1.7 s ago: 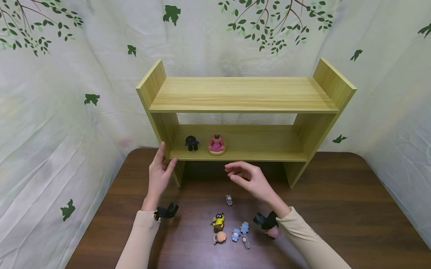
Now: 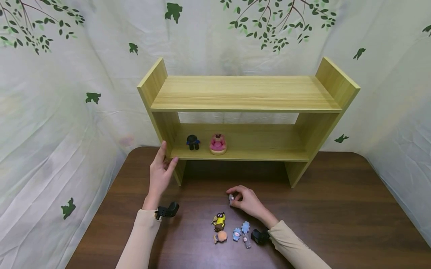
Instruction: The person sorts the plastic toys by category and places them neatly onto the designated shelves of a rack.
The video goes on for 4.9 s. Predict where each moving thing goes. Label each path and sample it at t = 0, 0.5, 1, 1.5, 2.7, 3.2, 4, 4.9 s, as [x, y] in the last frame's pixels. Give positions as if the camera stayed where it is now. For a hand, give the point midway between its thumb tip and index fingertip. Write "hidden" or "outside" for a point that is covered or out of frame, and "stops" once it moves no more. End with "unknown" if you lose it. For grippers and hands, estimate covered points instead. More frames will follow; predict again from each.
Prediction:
small gray and white figurine: [231, 199] [231, 202] [230, 201] [232, 193] [241, 152] [242, 146] [240, 145] [238, 147]
right hand: [222, 198] [222, 200] [221, 199] [223, 191] [234, 150] [233, 145] [231, 145] [234, 143]

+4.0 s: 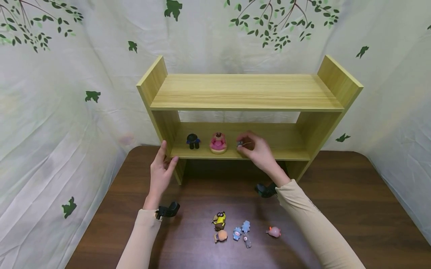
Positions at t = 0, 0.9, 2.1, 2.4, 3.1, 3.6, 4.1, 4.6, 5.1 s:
pink duck toy: [274, 232] [274, 232] [274, 232] [274, 232] [274, 232] [273, 230] [272, 230] [266, 222] [263, 213]
right hand: [231, 144] [234, 142] [243, 184] [244, 198] [254, 223] [259, 229] [260, 230] [254, 223] [252, 213]

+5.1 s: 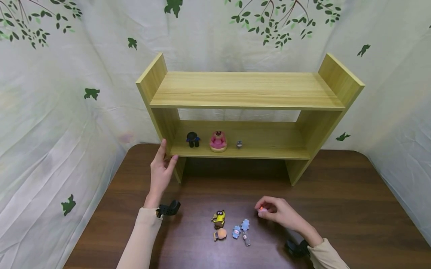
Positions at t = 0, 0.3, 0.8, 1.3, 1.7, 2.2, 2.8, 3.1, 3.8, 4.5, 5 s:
pink duck toy: [263, 211] [262, 203] [262, 191] [265, 176] [263, 163] [260, 149] [258, 144] stops
right hand: [251, 211] [250, 203] [252, 190] [255, 174] [255, 162] [252, 148] [248, 143] [248, 142] [248, 142] [259, 141] [255, 157]

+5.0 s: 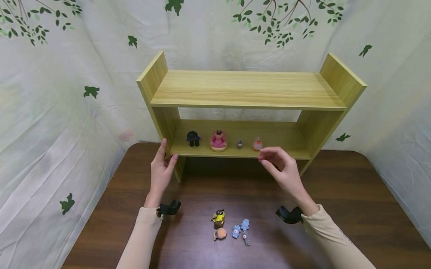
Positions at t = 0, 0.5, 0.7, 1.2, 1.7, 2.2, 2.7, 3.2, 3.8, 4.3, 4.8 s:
light blue figurine: [244, 224] [244, 224] [244, 224] [244, 224] [244, 224] [245, 225] [245, 216] [248, 203] [255, 190] [263, 175] [269, 164]
right hand: [255, 157] [247, 175] [245, 183] [238, 210] [239, 225] [237, 227] [237, 216] [240, 203] [248, 188] [257, 174] [264, 162]

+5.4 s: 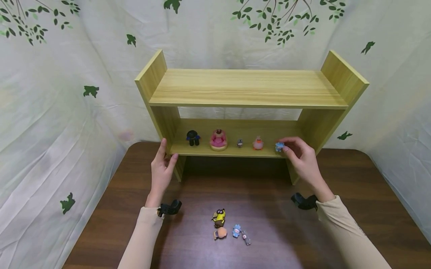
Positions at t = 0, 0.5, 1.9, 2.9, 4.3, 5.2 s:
slim gray rabbit figurine: [246, 238] [246, 238] [246, 238] [246, 238] [243, 235] [244, 219]
right hand: [275, 145] [274, 142] [277, 146] [240, 197] [231, 234] [235, 218]

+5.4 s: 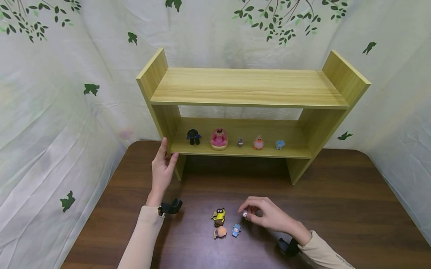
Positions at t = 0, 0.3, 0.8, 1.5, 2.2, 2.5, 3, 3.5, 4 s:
slim gray rabbit figurine: [245, 214] [246, 207] [246, 197] [240, 181] [226, 164] [218, 155] [208, 137] [191, 106] [180, 91]
right hand: [236, 214] [236, 207] [236, 195] [232, 179] [219, 162] [212, 153] [202, 134] [184, 104] [172, 87]

